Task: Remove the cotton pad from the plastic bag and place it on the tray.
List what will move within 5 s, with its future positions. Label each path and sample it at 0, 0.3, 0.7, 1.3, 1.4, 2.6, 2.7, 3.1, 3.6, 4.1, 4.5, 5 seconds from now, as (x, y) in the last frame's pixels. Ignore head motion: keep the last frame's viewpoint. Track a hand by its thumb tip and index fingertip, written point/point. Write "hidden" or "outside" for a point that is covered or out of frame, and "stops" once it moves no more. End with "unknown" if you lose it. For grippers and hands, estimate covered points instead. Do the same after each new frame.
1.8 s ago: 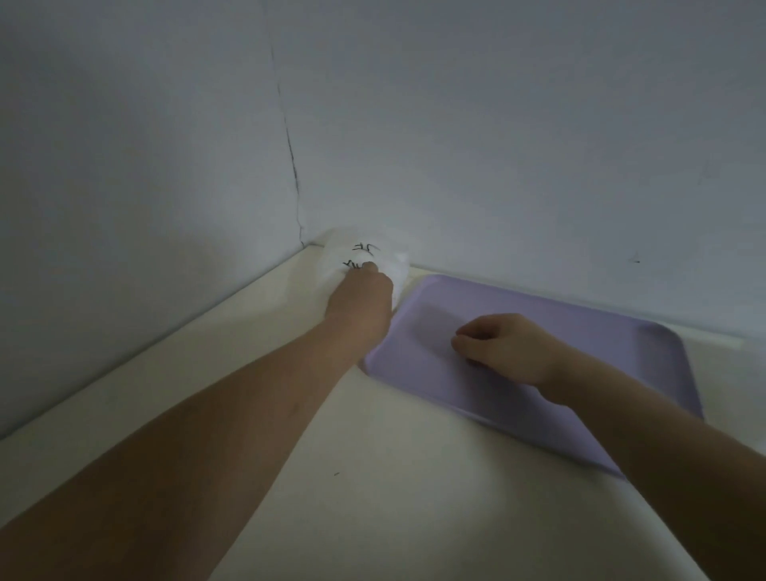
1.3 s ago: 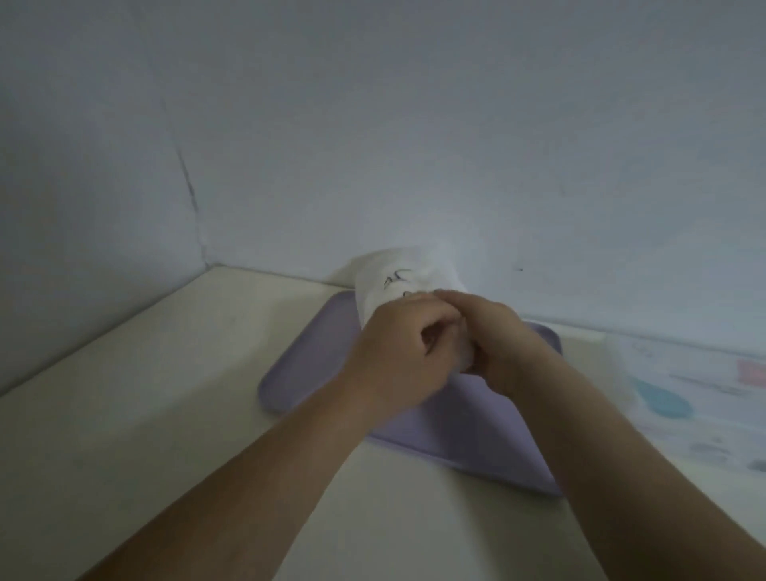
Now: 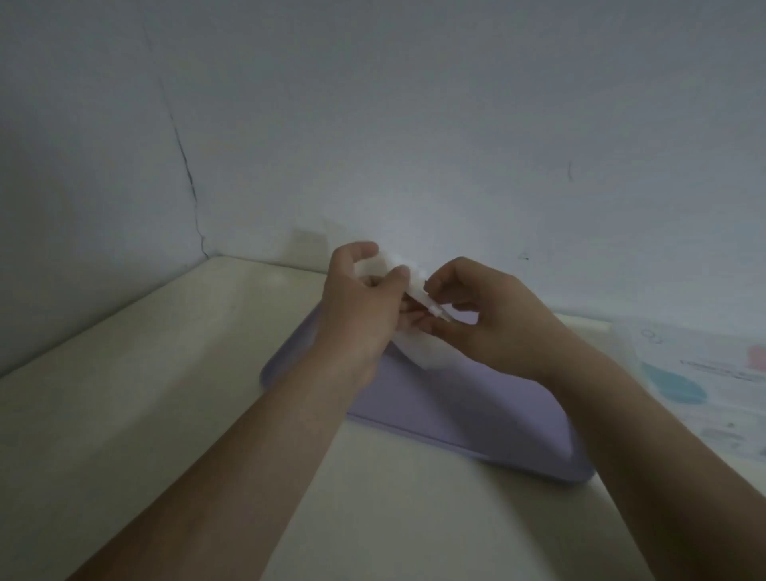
translucent plastic bag with black writing: (395, 294) (427, 296) (432, 305) (448, 311) (447, 314) (437, 341) (441, 331) (386, 308) (385, 302) (412, 289) (428, 301) (432, 322)
bunch of white cotton pads: hidden hidden hidden hidden hidden hidden hidden (494, 291) (491, 338) (516, 394) stops
left hand: (397, 271)/(379, 250) (434, 286)/(453, 268) (430, 287)/(433, 291) (410, 335)/(409, 334) (433, 340)/(415, 348) (430, 315)/(429, 300) (417, 293)/(428, 293) (333, 255)/(346, 271) (336, 263)/(360, 268) (359, 244)/(375, 261) (380, 260)/(392, 273) (429, 273)/(414, 301)
right hand: (420, 325)/(428, 300) (441, 293)/(456, 304) (460, 292)/(474, 301) (518, 264)/(554, 278) (500, 274)/(532, 284) (445, 359)/(439, 302) (446, 339)/(437, 306) (483, 308)/(499, 287) (454, 331)/(465, 273) (425, 313)/(433, 267) (489, 325)/(429, 248) (414, 341)/(426, 288)

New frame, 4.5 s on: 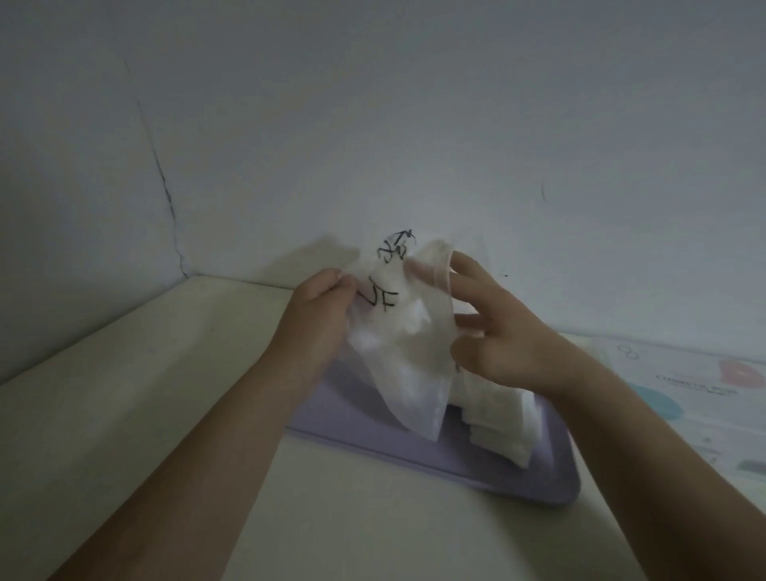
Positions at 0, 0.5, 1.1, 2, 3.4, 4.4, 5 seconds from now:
translucent plastic bag with black writing: (401, 323) (405, 343) (319, 318) (372, 313) (356, 266) (393, 204) (325, 285)
bunch of white cotton pads: hidden hidden (441, 291) (524, 349) stops
left hand: (355, 281)/(368, 294) (405, 294)/(391, 322) (279, 250)/(278, 283) (366, 259)/(360, 291) (293, 254)/(303, 253) (416, 304)/(437, 266) (406, 326)/(395, 319)
right hand: (465, 345)/(404, 269) (391, 364)/(402, 308) (425, 320)/(451, 261) (385, 350)/(389, 317) (430, 263)/(434, 266) (444, 237)/(401, 258) (384, 306)/(376, 241)

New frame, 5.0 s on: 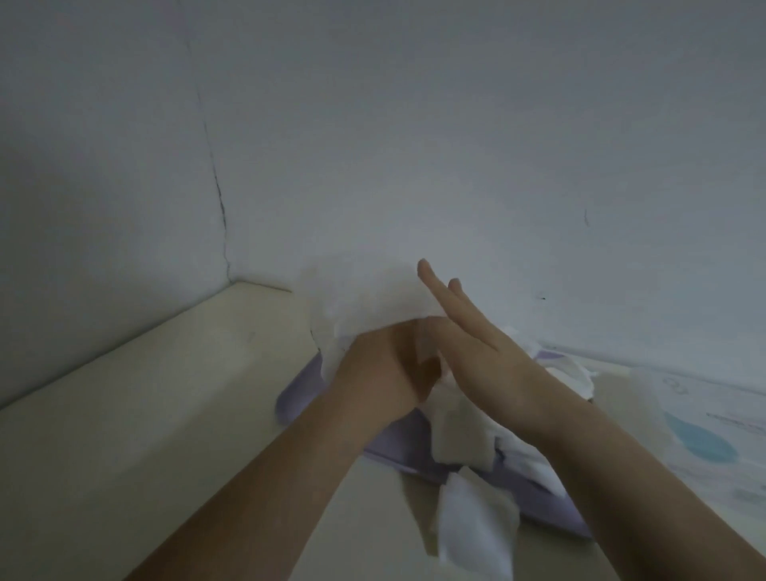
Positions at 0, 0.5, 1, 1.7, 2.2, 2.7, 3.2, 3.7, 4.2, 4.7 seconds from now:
translucent plastic bag with black writing: (365, 300) (389, 317) (414, 304) (442, 248) (452, 242) (444, 245) (451, 251) (422, 273) (452, 258) (293, 266)
right hand: (424, 324)/(418, 260) (466, 294)/(427, 314) (484, 295)/(473, 305) (504, 312)/(468, 309) (512, 306)/(477, 293) (504, 300)/(462, 294) (488, 311)/(464, 296) (516, 285)/(478, 292) (501, 334)/(497, 302) (389, 351)/(385, 334)

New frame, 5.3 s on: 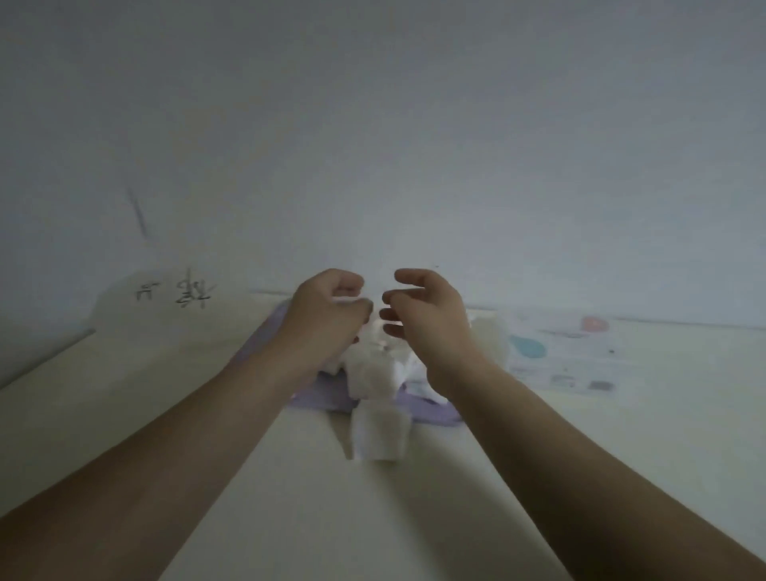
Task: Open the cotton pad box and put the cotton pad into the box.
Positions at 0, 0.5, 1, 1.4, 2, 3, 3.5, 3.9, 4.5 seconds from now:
clear plastic cotton pad box with hinged lid: (557, 350) (557, 350) (584, 343) (574, 357) (558, 354) (551, 357) stops
stack of white cotton pads: (381, 431) (381, 431) (381, 431) (381, 431) (381, 431) (395, 425) (443, 381) (477, 388) (484, 374)
left hand: (364, 300)/(363, 280) (573, 370)/(567, 317) (577, 353)/(556, 334) (589, 314)/(564, 306) (521, 322)/(506, 299) (400, 429)/(381, 390) (448, 385)/(435, 375) (458, 362)/(464, 369) (455, 359)/(472, 358)
right hand: (398, 304)/(396, 278) (621, 341)/(654, 330) (598, 359)/(627, 333) (595, 361)/(637, 328) (603, 362)/(632, 342) (412, 413)/(412, 395) (453, 385)/(448, 351) (468, 410)/(462, 358) (469, 387)/(476, 342)

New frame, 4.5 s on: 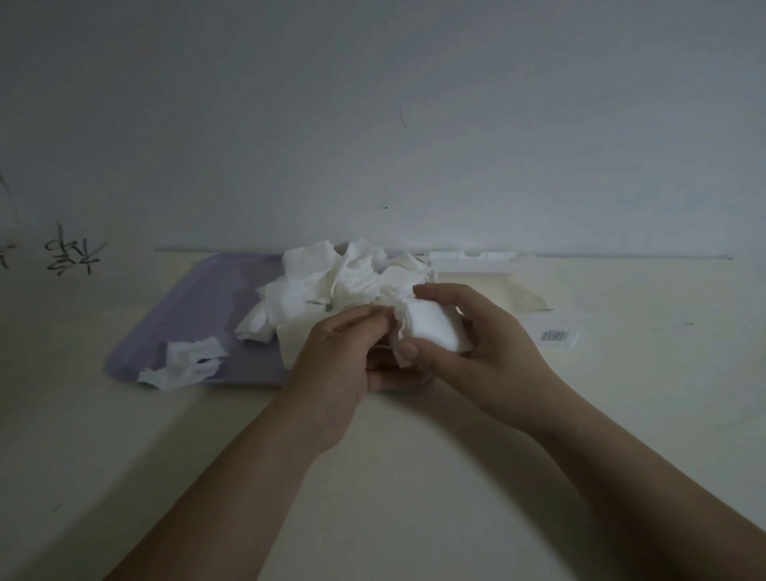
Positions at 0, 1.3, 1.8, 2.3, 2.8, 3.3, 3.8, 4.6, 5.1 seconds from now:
stack of white cotton pads: (429, 329) (434, 330) (418, 323) (432, 320) (422, 322) (412, 327) (391, 314) (390, 315) (397, 305)
white cotton pad: hidden hidden (335, 351) (398, 323) (410, 322) hidden hidden hidden hidden
white cotton pad: hidden hidden hidden hidden hidden (325, 353) (318, 342) (376, 317) hidden
left hand: (392, 315)/(414, 312) (382, 287)/(399, 295) (344, 361)/(345, 326) (380, 311)/(385, 299) (393, 329)/(378, 322) (333, 318)/(316, 316) (333, 361)/(311, 345) (364, 325)/(358, 305) (371, 275)/(364, 240)
right hand: (408, 348)/(416, 293) (437, 308)/(431, 310) (418, 327)/(420, 295) (418, 324)/(418, 318) (425, 319)/(419, 315) (413, 325)/(417, 315) (385, 306)/(390, 296) (407, 290)/(384, 296) (371, 336)/(381, 278)

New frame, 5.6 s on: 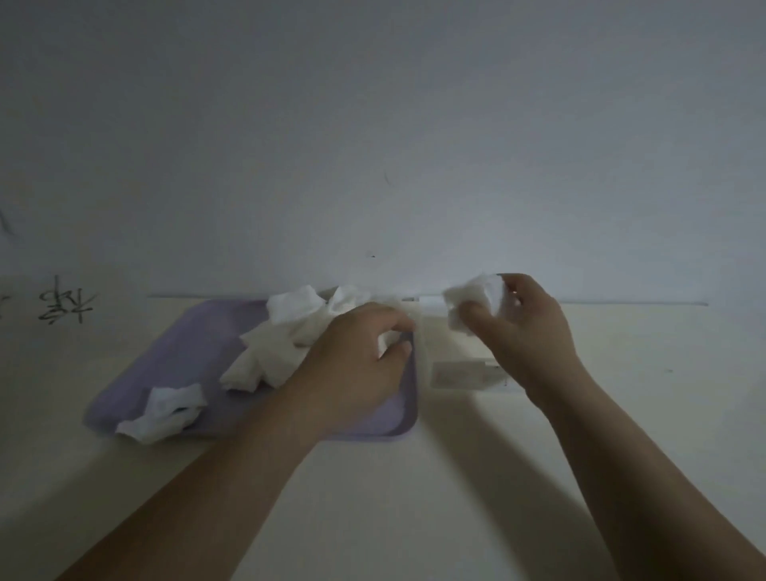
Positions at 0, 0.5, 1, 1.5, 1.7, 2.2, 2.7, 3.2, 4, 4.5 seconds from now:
stack of white cotton pads: (475, 302) (471, 337) (459, 339) stops
crumpled white cotton pad: (163, 413) (163, 413) (163, 413) (163, 413) (163, 413) (163, 413) (258, 414) (271, 418) (281, 332) (326, 342)
white cotton pad: hidden hidden hidden hidden hidden hidden (347, 376) (338, 361) (340, 341) (378, 350)
left hand: (407, 340)/(417, 325) (470, 387)/(480, 365) (463, 370)/(458, 340) (449, 364)/(444, 339) (453, 365)/(444, 338) (370, 344)/(379, 331) (249, 389)/(262, 392) (277, 424)/(280, 423) (297, 335)/(317, 314) (348, 347)/(353, 312)
right hand: (464, 307)/(481, 290) (463, 353)/(481, 316) (463, 353)/(473, 322) (496, 338)/(496, 306) (506, 346)/(482, 312) (435, 340)/(431, 282) (362, 378)/(357, 374) (340, 373)/(328, 344) (353, 344)/(356, 351) (381, 362)/(371, 363)

